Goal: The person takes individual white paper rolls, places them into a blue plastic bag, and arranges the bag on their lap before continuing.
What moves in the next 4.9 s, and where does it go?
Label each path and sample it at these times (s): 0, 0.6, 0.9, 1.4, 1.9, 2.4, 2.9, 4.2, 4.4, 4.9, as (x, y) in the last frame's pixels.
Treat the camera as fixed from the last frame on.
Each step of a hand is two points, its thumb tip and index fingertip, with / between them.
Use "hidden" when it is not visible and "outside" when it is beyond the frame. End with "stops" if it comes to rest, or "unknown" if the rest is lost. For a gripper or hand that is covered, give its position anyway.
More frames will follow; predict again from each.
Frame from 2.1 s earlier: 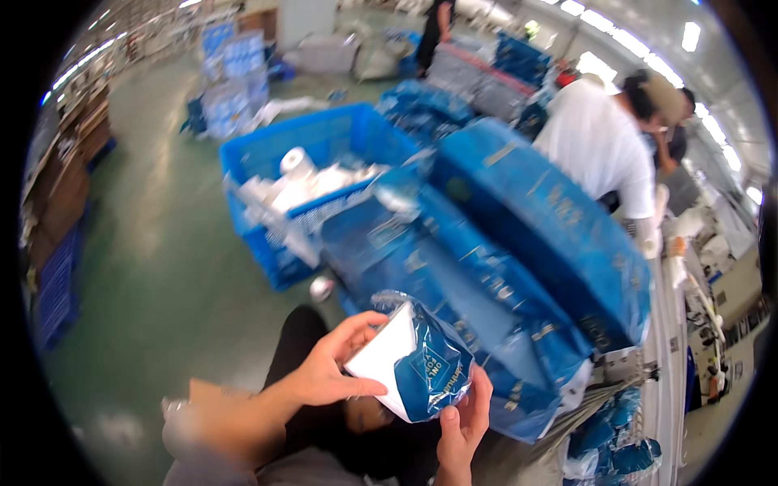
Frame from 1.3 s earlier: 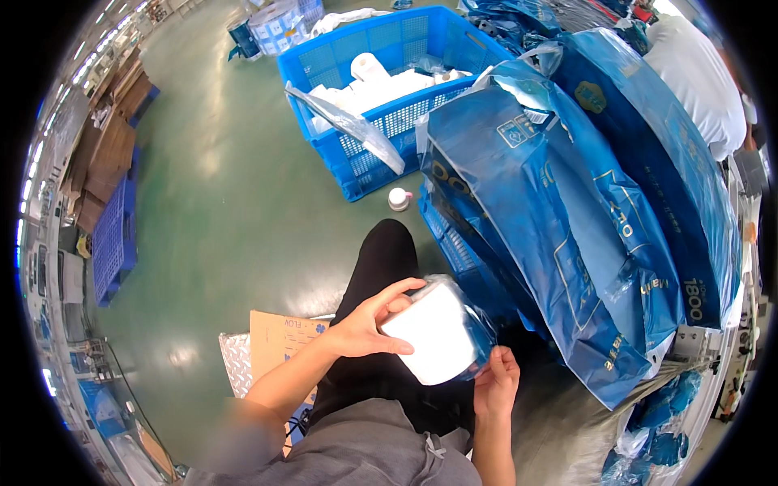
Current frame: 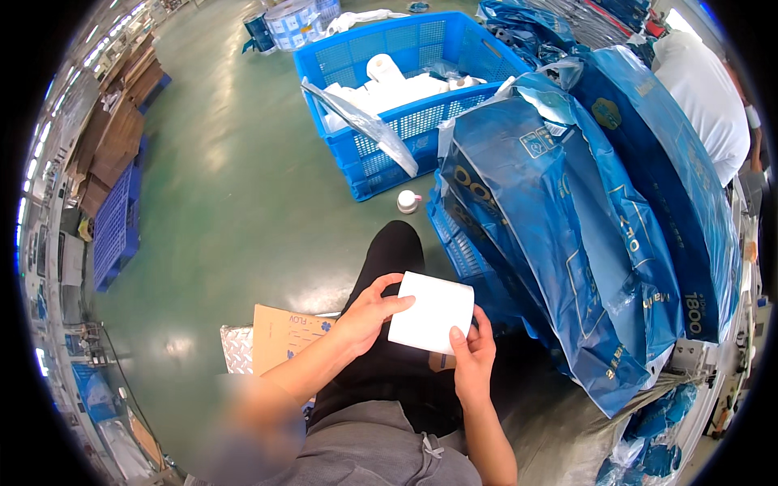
white paper roll: (430, 313) (427, 306) (432, 302) (439, 301) (456, 294) (510, 288) (568, 313) (702, 365) (735, 363) (709, 374)
left hand: (415, 299)/(404, 276) (403, 315)/(391, 268) (405, 326)/(393, 267) (407, 323)/(397, 261) (419, 320)/(410, 246) (468, 306)/(464, 217) (521, 344)/(534, 241) (619, 301)/(641, 260) (592, 278)/(602, 242) (588, 280)/(595, 244)
right hand: (452, 329)/(469, 305) (431, 349)/(467, 303) (444, 341)/(476, 299) (445, 348)/(483, 299) (462, 344)/(511, 294) (490, 351)/(558, 301) (567, 368)/(614, 325) (697, 401)/(711, 385) unknown

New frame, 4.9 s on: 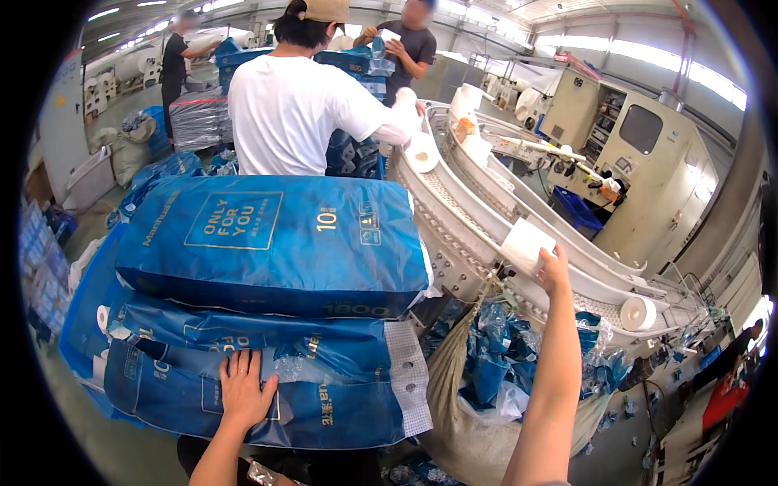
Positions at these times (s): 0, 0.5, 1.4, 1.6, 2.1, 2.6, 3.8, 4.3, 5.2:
crumpled large blue plastic bag: (261, 371) (261, 371) (255, 358) (271, 359) (296, 359) (272, 346) (256, 349) stops
white paper roll: hidden hidden (154, 373) (154, 373) (167, 376) (239, 414) (263, 404) (261, 399) (269, 424)
blue and clear roll wrapper: hidden hidden hidden (197, 391) (186, 371) (256, 410) (289, 431) (307, 403) (263, 385)
left hand: (276, 380)/(257, 352) (287, 374)/(266, 348) (157, 389)/(157, 375) (172, 394)/(166, 375) (175, 393)/(175, 378) (177, 341)/(171, 338) (248, 394)/(230, 368) (252, 386)/(233, 362) (228, 400)/(231, 390)
right hand: (540, 249)/(553, 243) (558, 266)/(561, 250) (194, 431)/(179, 415) (211, 445)/(186, 430) (199, 395)/(189, 353) (275, 440)/(263, 413) (286, 382)/(289, 370) (315, 410)/(305, 396) (289, 420)/(303, 386)

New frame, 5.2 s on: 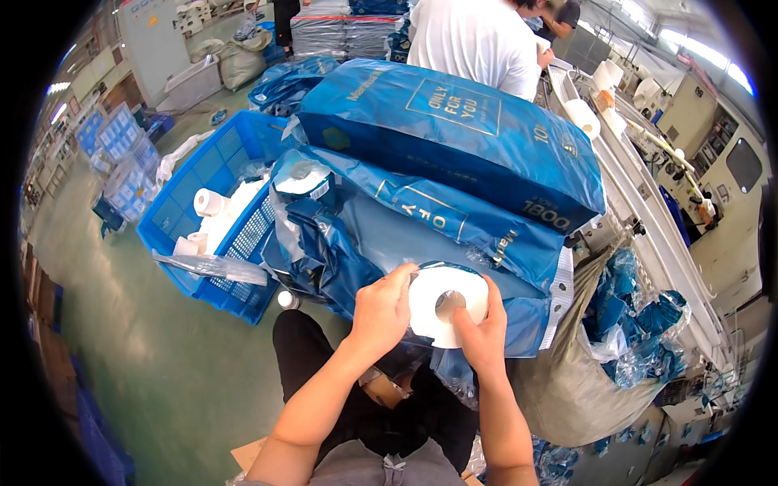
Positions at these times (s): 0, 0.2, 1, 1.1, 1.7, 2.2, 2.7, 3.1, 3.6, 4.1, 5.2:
crumpled large blue plastic bag: (413, 243) (413, 243) (413, 243) (413, 243) (413, 243) (413, 243) (413, 243) (396, 282) (439, 274) (616, 280) (642, 309)
white paper roll: (449, 305) (457, 310) (522, 291) (515, 288) (429, 306) (151, 192) hidden hidden hidden hidden hidden
blue and clear roll wrapper: (432, 270) (400, 288) (439, 262) (439, 262) (439, 262) (439, 262) (439, 262) (439, 262) (570, 343) (687, 340) hidden
white paper roll: (303, 182) (303, 182) (303, 182) (303, 182) (303, 182) (303, 182) (304, 183) (378, 207) (276, 304) (353, 315) (419, 338)
blue and clear roll wrapper: (306, 194) (306, 194) (306, 194) (306, 194) (306, 194) (306, 194) (305, 187) (378, 207) (271, 298) (348, 307) (418, 335)
left hand: (408, 277)/(412, 266) (384, 260)/(392, 256) (456, 293)/(454, 262) (477, 309)/(471, 270) (391, 300)/(383, 250) (228, 200)/(213, 185) (326, 199)/(321, 177) (321, 202)/(309, 167) (219, 283)/(225, 254) (298, 311)/(297, 277) (381, 321)/(382, 291)
right hand: (460, 306)/(478, 275) (487, 311)/(489, 283) (541, 304)/(521, 285) (535, 302)/(514, 283) (461, 313)/(476, 274) (449, 310)/(453, 289) (366, 299)/(372, 265) (399, 296)/(416, 269) (530, 327)/(539, 294) (644, 322)/(645, 315) (599, 305)/(618, 281)

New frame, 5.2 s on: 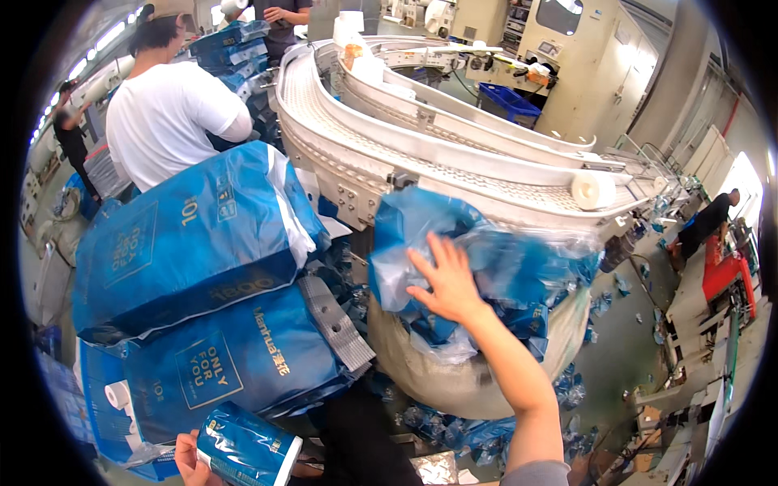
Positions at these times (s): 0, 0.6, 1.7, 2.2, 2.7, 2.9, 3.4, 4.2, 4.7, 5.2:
crumpled large blue plastic bag: (480, 255) (486, 275) (460, 326) stops
white paper roll: (248, 450) (212, 447) (212, 394) (217, 395) (226, 401) (239, 359) (223, 416) (183, 416) (204, 440) (200, 429)
blue and clear roll wrapper: (246, 448) (203, 446) (199, 411) (215, 426) (185, 405) (166, 421) (229, 475) (382, 344) (331, 438) hidden
left hand: (202, 460)/(191, 437) (180, 455)/(176, 440) (207, 399)/(186, 379) (199, 393)/(191, 386) (193, 398)/(188, 398) (172, 411)/(172, 414) (209, 415)/(187, 391) (171, 423)/(167, 409) (197, 440)/(214, 435) (177, 440)/(180, 421)
right hand: (420, 288)/(421, 253) (405, 289)/(401, 283) (217, 379)/(216, 364) (222, 359)/(219, 362) (232, 387)/(236, 357) (243, 361)/(251, 337) (225, 399)/(221, 366) (425, 304)/(424, 283) (207, 431)/(206, 411) (219, 419)/(214, 429)

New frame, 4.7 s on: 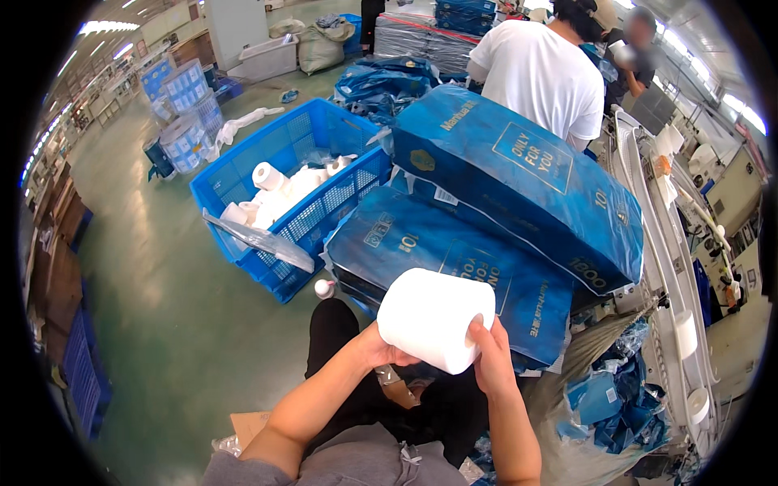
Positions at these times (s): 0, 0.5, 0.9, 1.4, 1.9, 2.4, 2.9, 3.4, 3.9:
white paper roll: (435, 318) (442, 309) (438, 308) (430, 333) (436, 330) (428, 324) (411, 310) (361, 294) (243, 174)
left hand: (412, 308)/(431, 319) (408, 294)/(414, 281) (405, 298)/(419, 298) (404, 311)/(422, 313) (410, 316)/(412, 291) (408, 315)/(407, 283) (385, 305)/(382, 272) (346, 290)/(345, 271) (286, 211)/(298, 210)
right hand: (474, 321)/(469, 304) (469, 318)/(440, 316) (467, 322)/(431, 326) (455, 337)/(450, 317) (486, 334)/(484, 317) (445, 359)/(470, 307) (459, 300)/(448, 282) (405, 273)/(392, 261) (452, 307)/(447, 303)

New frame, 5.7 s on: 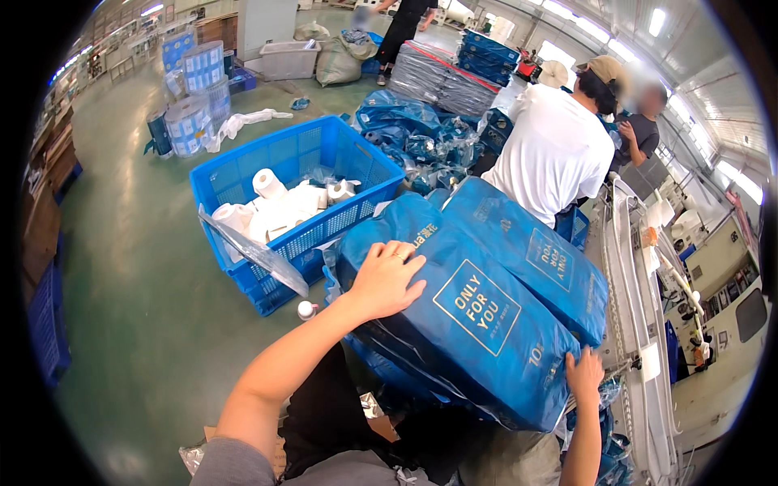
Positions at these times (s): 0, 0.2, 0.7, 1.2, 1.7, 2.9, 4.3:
left hand: (419, 284)/(418, 262) (421, 284)/(418, 260) (418, 277)/(414, 261) (499, 322)/(491, 300) (502, 332)/(498, 321) (542, 392)/(530, 381) (493, 420)/(494, 414)
right hand: (569, 352)/(579, 347) (479, 294)/(485, 295) (521, 342)/(529, 341) (526, 347)/(534, 328) (499, 319)/(512, 296) (562, 336)/(563, 336) (539, 387)/(557, 362)

